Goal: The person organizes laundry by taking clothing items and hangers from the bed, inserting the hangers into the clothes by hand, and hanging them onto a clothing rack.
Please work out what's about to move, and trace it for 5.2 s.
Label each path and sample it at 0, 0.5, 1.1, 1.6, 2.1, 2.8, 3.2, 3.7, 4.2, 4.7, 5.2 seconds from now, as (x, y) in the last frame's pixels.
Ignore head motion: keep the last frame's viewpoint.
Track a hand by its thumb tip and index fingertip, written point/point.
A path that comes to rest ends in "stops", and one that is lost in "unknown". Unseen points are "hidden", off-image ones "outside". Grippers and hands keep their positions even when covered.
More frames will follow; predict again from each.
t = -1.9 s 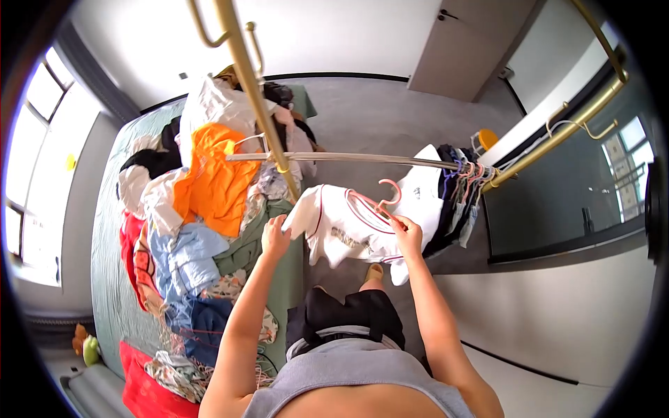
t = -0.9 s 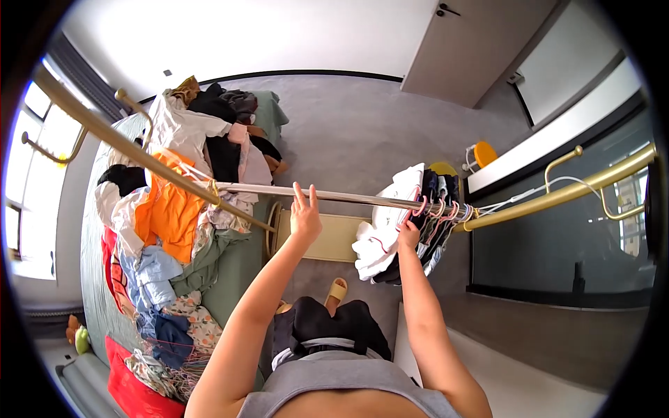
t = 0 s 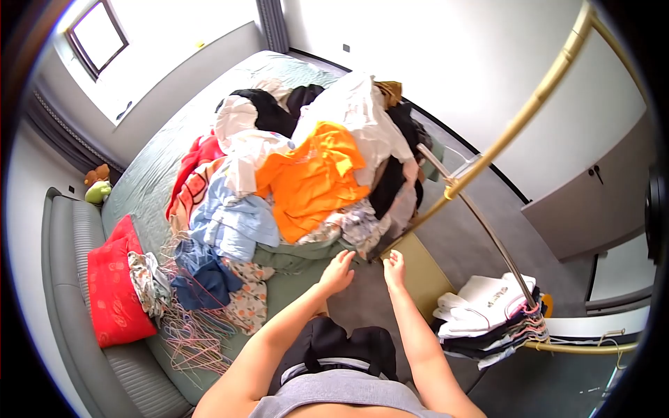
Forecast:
white shirt with black logo: (355, 115) (355, 115) (350, 119) (335, 121) (223, 183) (200, 269) (212, 263) (249, 260) (241, 264) (235, 277) (222, 298)
black jacket with white lettering: hidden hidden hidden (387, 139) (277, 163) (296, 215) (298, 223) (323, 227) stops
mustard brown shorts: (389, 93) (389, 93) (389, 93) (371, 89) (249, 123) (198, 211) stops
left hand: (352, 272)/(352, 252) (310, 195)/(301, 177) (349, 123)/(325, 108) (327, 130)/(318, 128) (209, 207)/(204, 199) (224, 268)/(205, 266) (235, 240)/(236, 239) (314, 228)/(313, 226) (298, 239)/(298, 236) (248, 275)/(246, 267) (225, 334)/(229, 329)
right hand: (385, 259)/(391, 250) (335, 170)/(349, 163) (369, 114)/(397, 112) (352, 117)/(356, 118) (227, 173)/(231, 172) (261, 241)/(271, 236) (289, 240)/(307, 225) (448, 204)/(469, 196) (420, 205)/(438, 208) (387, 219)/(405, 217) (215, 305)/(211, 297)

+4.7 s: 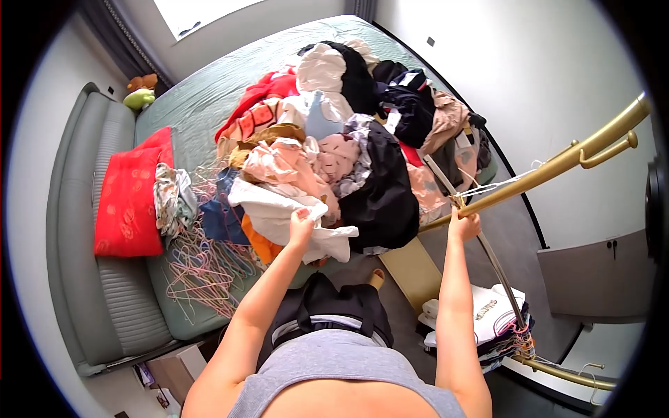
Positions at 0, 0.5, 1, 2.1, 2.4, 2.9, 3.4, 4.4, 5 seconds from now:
white shirt with black logo: (282, 217) (255, 240) (249, 292) (204, 288) (175, 276) (181, 292) (181, 291) (183, 296) (190, 281)
left hand: (312, 218)/(310, 210) (277, 273)/(280, 269) (255, 334)/(253, 327) (176, 285)/(178, 286) (145, 269)/(148, 269) (166, 313)/(163, 307) (167, 314)/(162, 303) (173, 309)/(174, 313) (158, 268)/(161, 266)
right hand: (455, 209)/(469, 213) (271, 239)/(267, 229) (273, 283)/(254, 279) (223, 270)/(219, 260) (202, 252)/(201, 255) (184, 273)/(185, 278) (186, 295)/(189, 287) (169, 276)/(172, 276) (165, 253)/(167, 260)

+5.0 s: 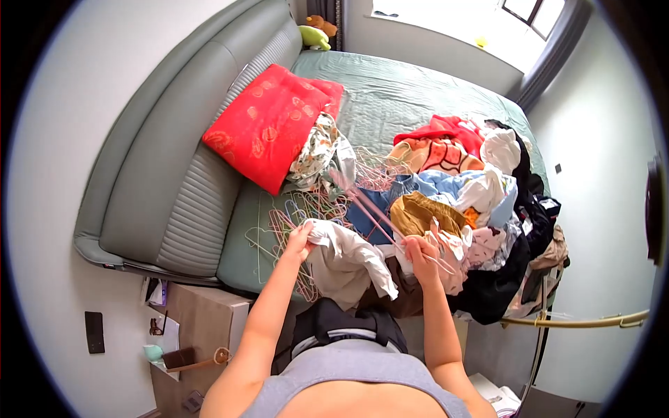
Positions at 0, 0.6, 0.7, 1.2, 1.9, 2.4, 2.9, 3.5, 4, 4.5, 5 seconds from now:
white shirt with black logo: (345, 261) (352, 245) (354, 238) (363, 254) (353, 265) (347, 262) (342, 258) (352, 267) (349, 252) (448, 269) (481, 371)
thin pale pink hanger: (392, 225) (410, 253) (417, 255) (432, 233) (369, 256) (363, 254) (356, 250) (372, 259) (399, 252) (503, 297) (520, 396)
left hand: (311, 222)/(315, 222) (405, 260)/(403, 256) (411, 262)/(408, 256) (369, 223)/(369, 215) (306, 245)/(306, 236) (299, 234)/(298, 229) (314, 219)/(307, 216) (342, 246)/(339, 235) (303, 206)/(279, 178) (430, 270)/(427, 261) (484, 366)/(488, 356)
right hand: (411, 239)/(402, 245) (390, 254)/(386, 252) (398, 251)/(393, 251) (394, 265)/(401, 255) (420, 280)/(420, 272) (402, 273)/(404, 261) (388, 268)/(393, 265) (395, 268)/(399, 265) (411, 272)/(410, 264) (471, 313)/(464, 311) (488, 403)/(479, 404)

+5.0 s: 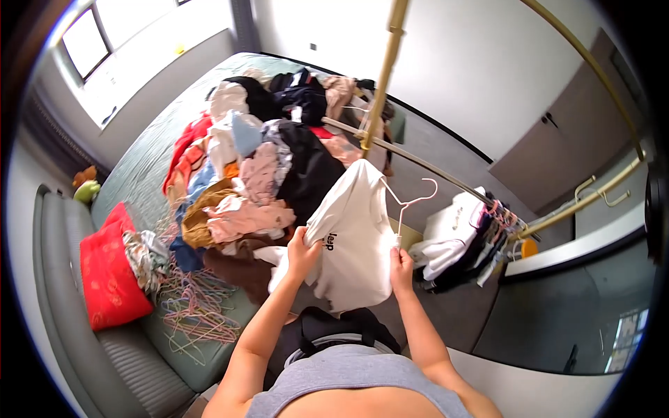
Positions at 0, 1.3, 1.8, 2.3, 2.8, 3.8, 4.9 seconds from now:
white shirt with black logo: (350, 238) (450, 227) stops
thin pale pink hanger: (401, 207) (485, 216) stops
black jacket with white lettering: (308, 172) (308, 172) (308, 172) (308, 172) (293, 158) (267, 228) (176, 276)
left hand: (319, 240)/(311, 230) (453, 209)/(454, 205) (422, 212)/(421, 208) (323, 230)/(321, 227) (284, 208)/(267, 189) (214, 229)/(212, 232) (172, 332)/(175, 328)
right hand: (392, 248)/(389, 258) (464, 234)/(463, 241) (442, 228)/(454, 219) (341, 198)/(342, 188) (289, 178)/(298, 180) (278, 192)/(274, 195) (178, 231)/(178, 231)

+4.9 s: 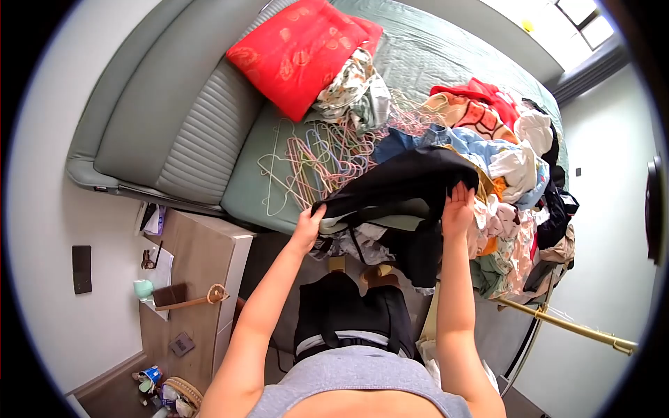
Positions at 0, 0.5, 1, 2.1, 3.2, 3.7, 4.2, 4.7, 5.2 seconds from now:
black jacket with white lettering: (402, 188) (363, 200) (360, 197) (361, 207) (375, 223) (426, 229) (472, 294) (483, 354) (468, 372)
pale green hanger: (274, 172) (274, 172) (275, 160) (418, 224) (408, 189) (441, 209) (511, 283) (501, 372) (498, 391)
left hand: (324, 205)/(331, 204) (294, 192)/(287, 185) (294, 188)/(296, 198) (392, 212)/(394, 216) (402, 215)/(388, 203) (427, 225)/(425, 222) (511, 305)/(507, 298) (506, 379)/(506, 368) (506, 374)/(503, 366)
right hand: (468, 189)/(462, 181) (372, 223)/(376, 214) (355, 210)/(355, 203) (412, 209)/(410, 218) (432, 226)/(425, 233) (492, 264)/(489, 259) (503, 352)/(506, 346) (499, 388)/(497, 390) (493, 405)/(482, 407)

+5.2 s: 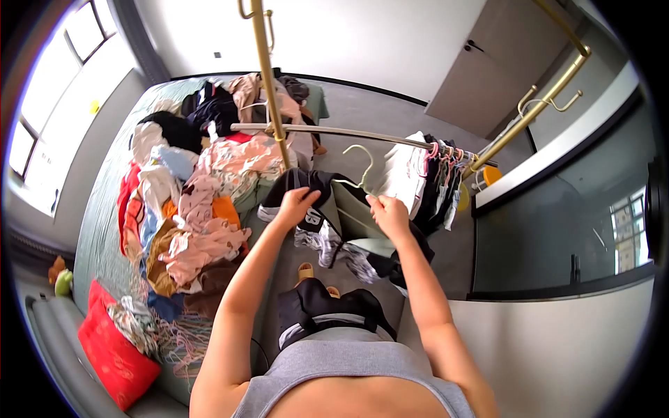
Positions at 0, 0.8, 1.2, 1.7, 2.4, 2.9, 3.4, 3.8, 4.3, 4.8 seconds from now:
black jacket with white lettering: (345, 225) (385, 197) (393, 187) (401, 184) (396, 173) (375, 189) stops
pale green hanger: (359, 186) (396, 174) (417, 155) (427, 165) (429, 155) hidden hidden hidden hidden hidden
peach patterned garment: (204, 249) (204, 249) (204, 249) (204, 249) (204, 249) (204, 249) (204, 249) (202, 253) (206, 234) (212, 254)
left hand: (318, 194)/(305, 203) (329, 185)/(335, 181) (375, 159)/(380, 157) (387, 149)/(386, 131) (375, 156)/(376, 137) (355, 174)/(352, 153) (192, 251)/(177, 248) (180, 247)/(180, 247) (186, 247)/(184, 243) (143, 290)/(145, 282)
right hand: (368, 198)/(375, 213) (392, 187)/(389, 192) (413, 160)/(409, 162) (417, 172)/(416, 178) (432, 148)/(436, 154) (421, 156)/(426, 147) (241, 233)/(237, 229) (220, 253)/(217, 246) (186, 212)/(180, 222) (220, 188)/(218, 197)

